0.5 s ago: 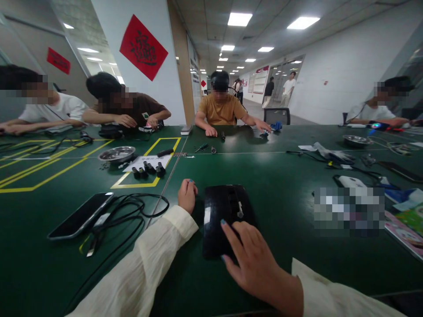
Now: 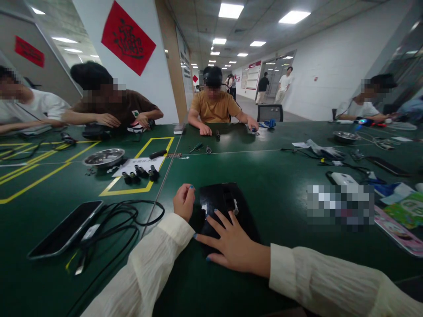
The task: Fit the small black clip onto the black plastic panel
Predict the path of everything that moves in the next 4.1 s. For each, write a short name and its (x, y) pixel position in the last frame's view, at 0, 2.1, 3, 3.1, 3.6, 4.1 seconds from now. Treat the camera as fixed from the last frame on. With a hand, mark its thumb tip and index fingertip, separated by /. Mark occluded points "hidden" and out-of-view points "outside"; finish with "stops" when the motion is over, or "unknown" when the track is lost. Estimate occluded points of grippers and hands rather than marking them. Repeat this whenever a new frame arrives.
glossy black plastic panel: (228, 216) hidden (305, 165) stops
small black clip: (231, 200) hidden hidden hidden (315, 155) (237, 187)
left hand: (192, 188)/(194, 192) (211, 202)/(203, 214) (187, 186)/(188, 199) (186, 187)/(187, 199) (181, 185)/(183, 195) (181, 186)/(183, 196)

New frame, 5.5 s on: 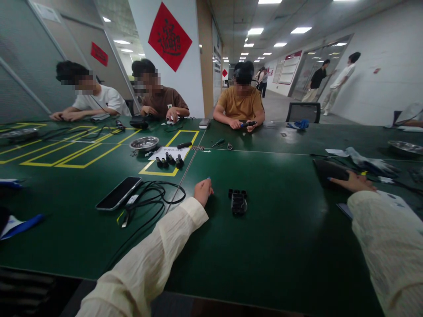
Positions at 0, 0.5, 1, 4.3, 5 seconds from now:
glossy black plastic panel: (334, 173) (329, 166) (325, 159) (256, 207) (256, 207)

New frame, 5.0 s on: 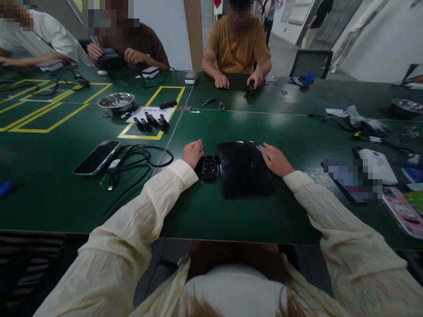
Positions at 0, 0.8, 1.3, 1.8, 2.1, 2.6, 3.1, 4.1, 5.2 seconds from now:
small black clip: (210, 168) (210, 168) (206, 168) (203, 162) (216, 151) (208, 145) (210, 148) (228, 146) (258, 153)
left hand: (201, 140)/(200, 151) (198, 141)/(197, 151) (200, 140)/(199, 150) (193, 138)/(192, 148) (194, 138)/(196, 147) (202, 141)/(205, 139) (205, 143)/(210, 139) unknown
right hand: (263, 155)/(256, 149) (218, 185)/(208, 164) (210, 181)/(198, 163) (215, 165)/(203, 158) (223, 147)/(218, 141) (215, 160)/(216, 150) (217, 155)/(223, 130) (231, 142)/(231, 139) (257, 151)/(260, 135)

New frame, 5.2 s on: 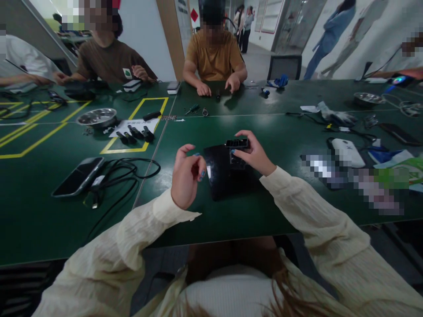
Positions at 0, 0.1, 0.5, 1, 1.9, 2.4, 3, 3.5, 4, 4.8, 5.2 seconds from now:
left hand: (199, 160)/(195, 151) (191, 160)/(186, 154) (204, 170)/(194, 158) (207, 177)/(204, 162) (201, 178)/(205, 161) (199, 177)/(207, 164) (203, 168)/(210, 165) (207, 175)/(215, 188) (206, 170)/(209, 185) (192, 159)/(194, 170) (194, 159)/(197, 171)
right hand: (235, 152)/(237, 137) (241, 151)/(241, 139) (240, 156)/(246, 144) (236, 156)/(241, 144) (227, 162)/(228, 150) (245, 145)/(248, 150) (246, 138)/(249, 147) (208, 173)/(215, 175) (207, 176)/(213, 176) (223, 148)/(229, 136) (227, 151)/(231, 145)

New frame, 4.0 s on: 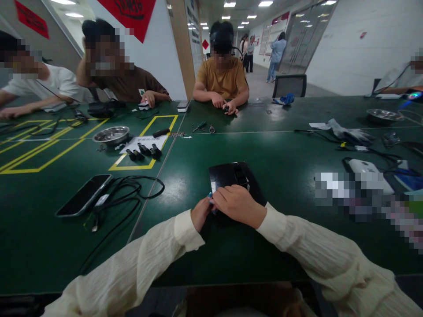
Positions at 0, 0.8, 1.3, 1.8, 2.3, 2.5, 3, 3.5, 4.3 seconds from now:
glossy black plastic panel: (237, 192) (237, 192) (239, 195) (239, 194) (221, 183) (229, 187) (231, 186) (230, 186) (225, 188)
small black clip: (241, 177) (241, 171) (241, 173) (245, 173) (241, 178) (246, 181) (248, 187) (246, 186) (242, 188)
left hand: (211, 193)/(215, 209) (197, 181)/(199, 193) (199, 180)/(202, 193) (196, 179)/(200, 191) (199, 182)/(202, 192) (204, 184)/(207, 195) (219, 184)/(219, 193) stops
right hand: (213, 202)/(218, 201) (230, 171)/(236, 158) (235, 173)/(239, 166) (240, 167)/(238, 167) (245, 169)/(239, 167) (247, 175)/(240, 172) (248, 179)/(243, 176) stops

